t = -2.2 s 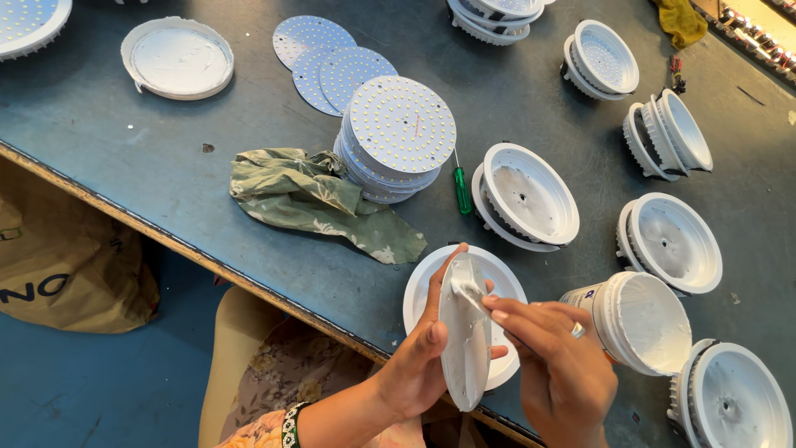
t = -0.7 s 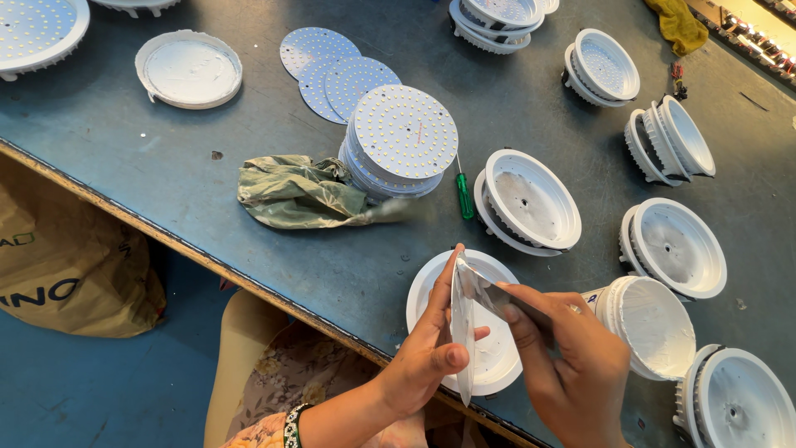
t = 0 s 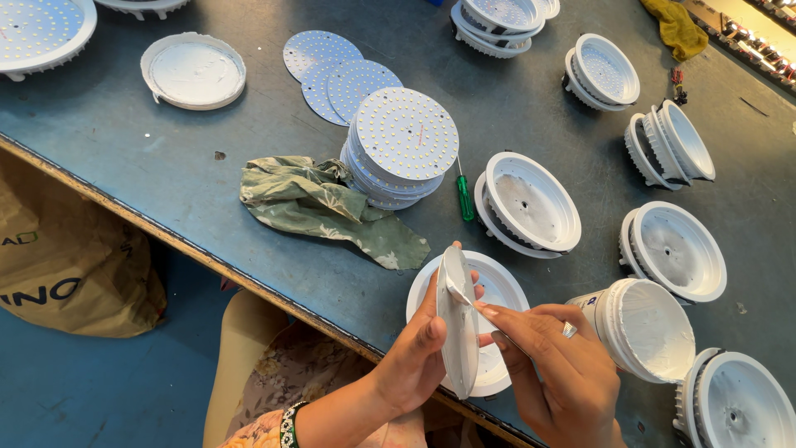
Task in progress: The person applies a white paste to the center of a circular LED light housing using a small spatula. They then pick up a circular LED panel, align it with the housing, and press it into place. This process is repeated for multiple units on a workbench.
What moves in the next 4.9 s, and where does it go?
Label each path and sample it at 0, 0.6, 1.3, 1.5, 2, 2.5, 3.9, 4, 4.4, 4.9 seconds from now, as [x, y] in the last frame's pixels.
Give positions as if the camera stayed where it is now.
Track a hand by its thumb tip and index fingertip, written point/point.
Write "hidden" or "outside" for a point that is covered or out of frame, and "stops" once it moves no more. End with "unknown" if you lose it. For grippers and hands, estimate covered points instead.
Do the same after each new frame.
round LED panel: [458, 321] [453, 314] [442, 312] [443, 316] [450, 324] [455, 332] [433, 327] [429, 323] [421, 327] [414, 324]
small metal spatula: [470, 302] [467, 325] [452, 339] [453, 342] [474, 357] [502, 351] [467, 302] [448, 327] [483, 313] [453, 326]
left hand: [424, 322]/[453, 254] [406, 304]/[450, 264] [383, 276]/[462, 279] [380, 271]/[469, 283] [382, 270]/[476, 285] [410, 338]/[455, 255] [384, 314]/[449, 254] [381, 312]/[444, 252] [357, 282]/[449, 254] [368, 267]/[448, 259]
right hand: [497, 332]/[496, 312] [480, 346]/[479, 321] [483, 366]/[467, 347] [495, 366]/[472, 355] [514, 386]/[498, 373] [540, 376]/[541, 355] [495, 332]/[489, 309] [481, 359]/[467, 335] [513, 342]/[506, 325] [481, 352]/[466, 338]

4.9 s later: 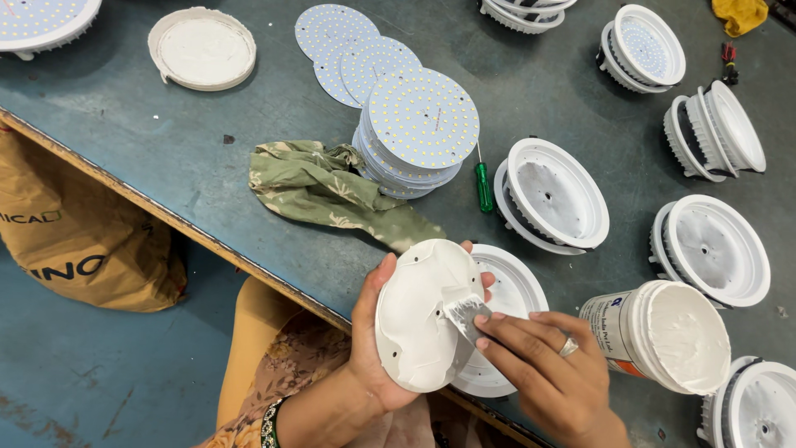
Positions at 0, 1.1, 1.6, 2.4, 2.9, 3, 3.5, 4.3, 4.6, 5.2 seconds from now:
round LED panel: [430, 315] [440, 319] [440, 315] [437, 308] [437, 301] [438, 301] [439, 300] [455, 327] [464, 332] [452, 314]
small metal spatula: [473, 319] [480, 321] [505, 322] [503, 339] [515, 342] [522, 335] [499, 348] [550, 318] [533, 310] [528, 325]
left hand: [383, 255]/[468, 247] [401, 261]/[476, 254] [396, 254]/[478, 249] [394, 250]/[467, 244] [389, 233]/[472, 241] [391, 233]/[474, 241] [395, 232]/[470, 239] [419, 342]/[474, 294] [443, 373]/[474, 262] [428, 318]/[463, 234]
right hand: [502, 347]/[486, 332] [525, 335]/[505, 323] [544, 341]/[529, 335] [534, 358]/[523, 350] [530, 368]/[520, 358] [546, 358]/[532, 350] [536, 364]/[519, 351] [559, 328]/[567, 309] [544, 322]/[550, 301] [536, 342]/[545, 320]

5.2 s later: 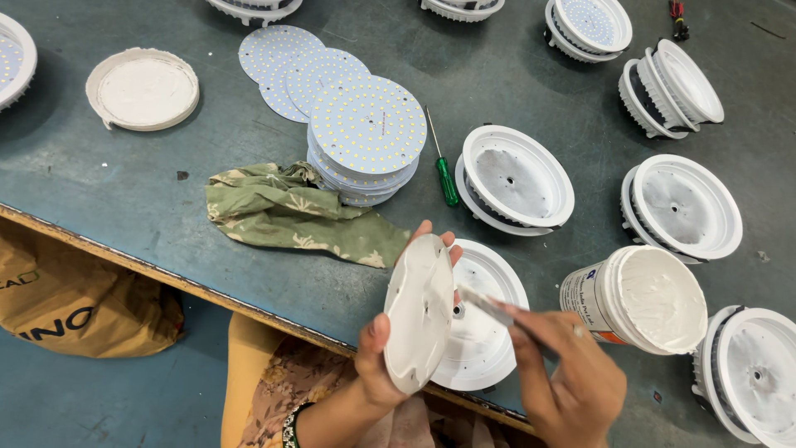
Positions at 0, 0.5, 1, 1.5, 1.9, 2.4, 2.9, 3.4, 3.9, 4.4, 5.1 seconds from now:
round LED panel: [419, 312] [420, 304] [419, 295] [461, 284] [470, 312] [458, 305] [458, 305] [458, 305] [458, 301] [463, 105] outside
small metal spatula: [495, 311] [465, 319] [452, 311] [614, 326] [630, 342] [571, 337] [582, 333] [584, 334] [573, 360] [542, 348] [523, 326]
white round light housing: [464, 315] [464, 315] [464, 315] [464, 315] [464, 315] [464, 315] [464, 315] [464, 315] [462, 305] [464, 90] outside
green patterned cloth: [297, 213] [297, 213] [297, 213] [297, 213] [297, 213] [297, 213] [298, 210] [290, 224] stops
left hand: [379, 323]/[423, 231] [366, 288]/[428, 225] [364, 259]/[438, 220] [444, 312]/[477, 224] [496, 374]/[515, 280] [234, 218]/[291, 191] [283, 228]/[315, 200] [277, 225]/[279, 196] [409, 357]/[426, 346] [363, 177]/[386, 169] outside
right hand: [505, 327]/[510, 304] [501, 333]/[497, 318] [488, 334]/[473, 315] [630, 347]/[636, 337] [650, 361]/[652, 352] [595, 352]/[592, 342] [605, 347]/[601, 335] [611, 345]/[603, 333] [588, 352]/[582, 338] [561, 335]/[554, 326] [526, 305]/[517, 296]

